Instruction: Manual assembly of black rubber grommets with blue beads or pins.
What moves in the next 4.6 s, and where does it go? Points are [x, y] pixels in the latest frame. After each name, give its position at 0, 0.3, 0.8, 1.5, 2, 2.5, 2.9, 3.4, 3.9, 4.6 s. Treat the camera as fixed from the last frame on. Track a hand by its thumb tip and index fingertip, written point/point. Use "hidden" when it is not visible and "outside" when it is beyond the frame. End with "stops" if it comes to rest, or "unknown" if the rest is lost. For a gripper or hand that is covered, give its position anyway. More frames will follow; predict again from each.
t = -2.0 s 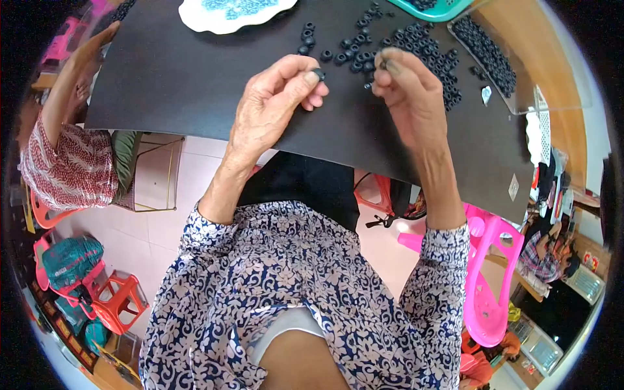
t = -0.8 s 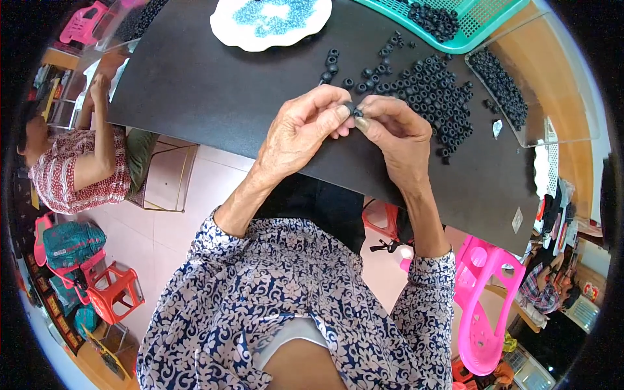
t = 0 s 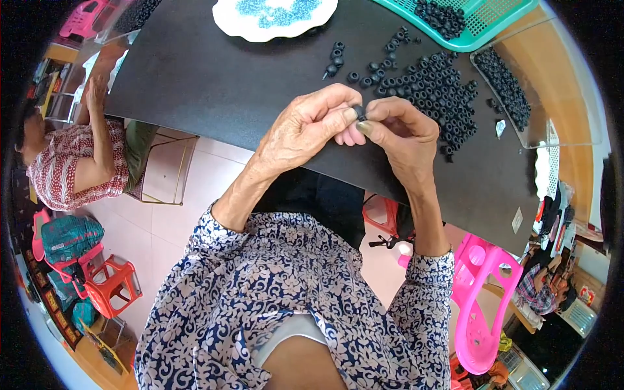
black rubber grommet: [357, 111] [358, 113] [361, 117] [362, 123] [362, 116] [362, 112] [363, 117] [363, 125] [361, 119] [358, 123]
small black rubber insert: [362, 117] [362, 119] [365, 123] [367, 129] [367, 122] [367, 118] [367, 122] [367, 132] [364, 125] [362, 129]
left hand: [353, 108]/[360, 111] [354, 110]/[361, 113] [355, 114]/[365, 116] [359, 118]/[370, 120] [360, 118]/[365, 116] [360, 116]/[365, 110] [360, 119]/[366, 115] [359, 126]/[369, 121] [357, 120]/[364, 118] [356, 125]/[364, 122]
right hand: [363, 129]/[369, 116] [363, 128]/[370, 117] [361, 132]/[368, 112] [361, 142]/[369, 110] [363, 134]/[373, 118] [364, 130]/[373, 118] [364, 133]/[375, 122] [363, 143]/[375, 119] [358, 138]/[373, 119] [354, 137]/[371, 125]

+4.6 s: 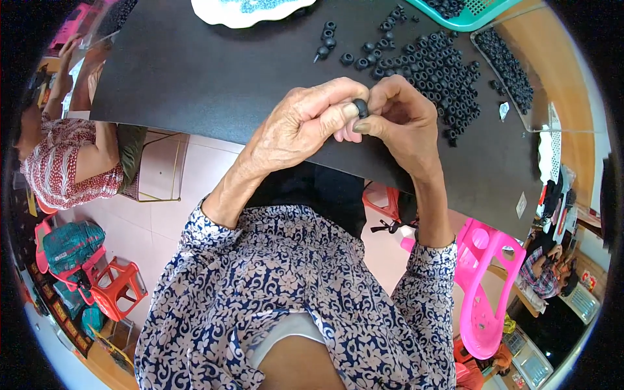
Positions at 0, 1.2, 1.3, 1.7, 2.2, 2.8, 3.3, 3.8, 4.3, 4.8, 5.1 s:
left hand: [357, 110]/[366, 106] [342, 90]/[348, 92] [345, 91]/[351, 93] [348, 95]/[354, 98] [347, 98]/[354, 102] [347, 97]/[353, 100] [345, 97]/[351, 100] [345, 97]/[351, 100] [347, 100]/[352, 102] stops
right hand: [356, 122]/[374, 109] [483, 69]/[486, 64] [515, 66]/[517, 65] [527, 115]/[525, 111] [501, 92]/[501, 80] [507, 97]/[507, 82] [493, 92]/[494, 79] [486, 83]/[487, 72] [494, 78]/[496, 75] [481, 71]/[476, 57] [512, 68]/[514, 63]

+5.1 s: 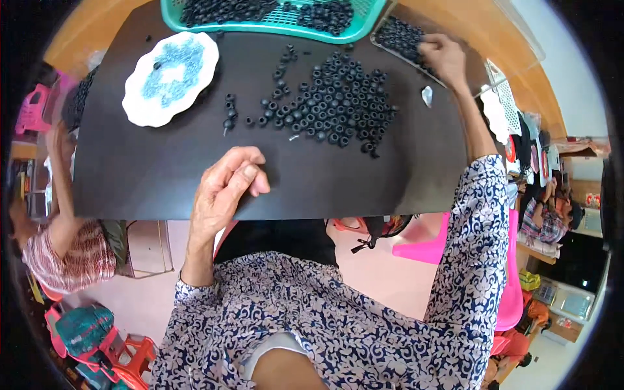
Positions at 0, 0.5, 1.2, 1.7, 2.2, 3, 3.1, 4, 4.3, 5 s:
black rubber grommet: hidden hidden hidden hidden hidden [242, 144] [242, 144] [247, 152] [255, 154] [260, 157]
left hand: [252, 166]/[262, 161] [257, 165]/[265, 162] [260, 168]/[269, 164] [262, 168]/[270, 165] [256, 162]/[266, 160] [226, 142]/[247, 144] [227, 142]/[248, 144] [241, 155]/[252, 151] [249, 159]/[258, 152] [255, 165]/[260, 154]
right hand: [423, 48]/[425, 42] [381, 47]/[374, 41] [347, 42]/[338, 36] [317, 36]/[311, 31] [314, 60]/[307, 48] [250, 151]/[239, 135] [250, 151]/[239, 135] [255, 100]/[247, 97] [218, 50]/[211, 45] [193, 58]/[192, 56]

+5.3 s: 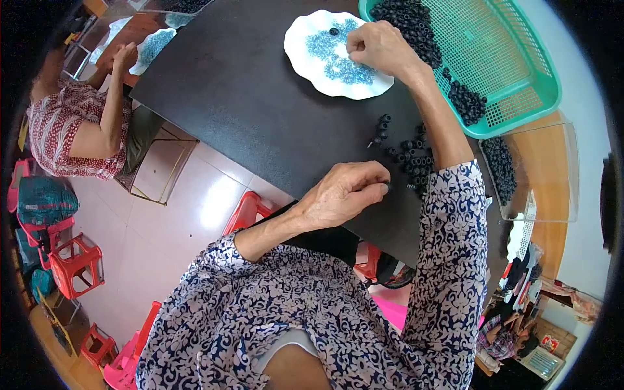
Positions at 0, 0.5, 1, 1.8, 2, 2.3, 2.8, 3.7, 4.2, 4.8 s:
black rubber grommet: [387, 186] [386, 190] [380, 198] [371, 158] [372, 154] [373, 156] [378, 156] [370, 162] [369, 163] [365, 158]
small black rubber insert: hidden hidden hidden hidden hidden hidden hidden [440, 110] [432, 114] [388, 161]
left hand: [383, 190]/[384, 183] [381, 193]/[380, 187] [376, 203]/[377, 193] [366, 158]/[375, 160] [368, 154]/[376, 157] [367, 154]/[376, 158] [373, 152]/[380, 154] [367, 162]/[373, 162] [366, 163]/[372, 162] [360, 157]/[370, 155]
right hand: [356, 50]/[355, 51] [358, 47]/[356, 39] [343, 44]/[342, 41] [388, 165]/[387, 162] [392, 162]/[389, 155] [388, 163]/[385, 156] [387, 162]/[385, 153] [449, 115]/[445, 104] [439, 122]/[438, 111] [394, 168]/[389, 153]

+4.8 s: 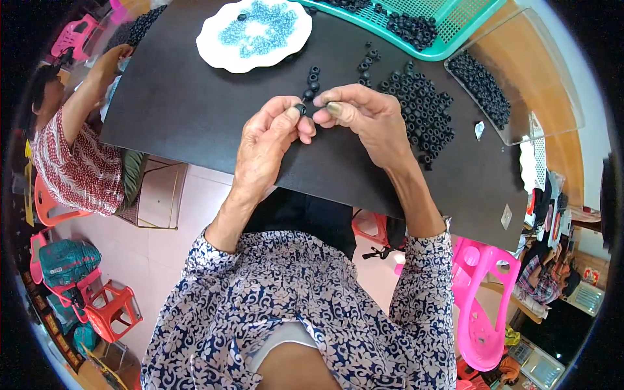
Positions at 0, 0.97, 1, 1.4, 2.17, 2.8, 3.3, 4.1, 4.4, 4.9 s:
black rubber grommet: [300, 109] [304, 111] [304, 112] [304, 112] [309, 111] [319, 118] [323, 122] [330, 114] hidden hidden
small black rubber insert: [325, 104] [318, 112] [318, 112] [314, 116] [317, 115] [325, 124] [328, 129] hidden hidden hidden
left hand: [292, 109]/[306, 106] [298, 110]/[311, 109] [297, 111]/[311, 110] [297, 112]/[311, 112] [304, 111]/[314, 112] [315, 115]/[329, 116] [321, 122]/[331, 122] [303, 107]/[320, 116] [310, 109]/[323, 114] [321, 121]/[330, 124]
right hand: [333, 108]/[323, 96] [326, 123]/[324, 107] [325, 124]/[323, 108] [324, 123]/[321, 110] [324, 121]/[322, 110] [329, 127]/[326, 109] [331, 135]/[334, 119] [329, 124]/[328, 110] [465, 88]/[469, 81] [396, 41]/[394, 35]

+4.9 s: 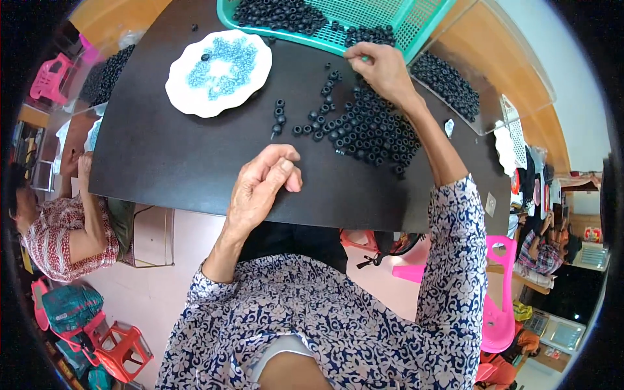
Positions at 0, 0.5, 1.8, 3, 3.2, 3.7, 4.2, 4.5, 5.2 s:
black rubber grommet: [282, 120] [282, 120] [286, 121] [270, 151] [265, 152] [268, 148] stops
left hand: [288, 161]/[298, 160] [291, 165]/[301, 163] [261, 158]/[271, 156] [257, 147]/[272, 143] [254, 146]/[270, 142] [248, 142]/[271, 141] [249, 143]/[271, 142] [253, 145]/[272, 143] [254, 145]/[274, 145]
right hand: [355, 58]/[352, 52] [333, 63]/[328, 57] [294, 125]/[285, 114] [277, 157]/[269, 139] [274, 158]/[266, 140] [278, 154]/[268, 136] stops

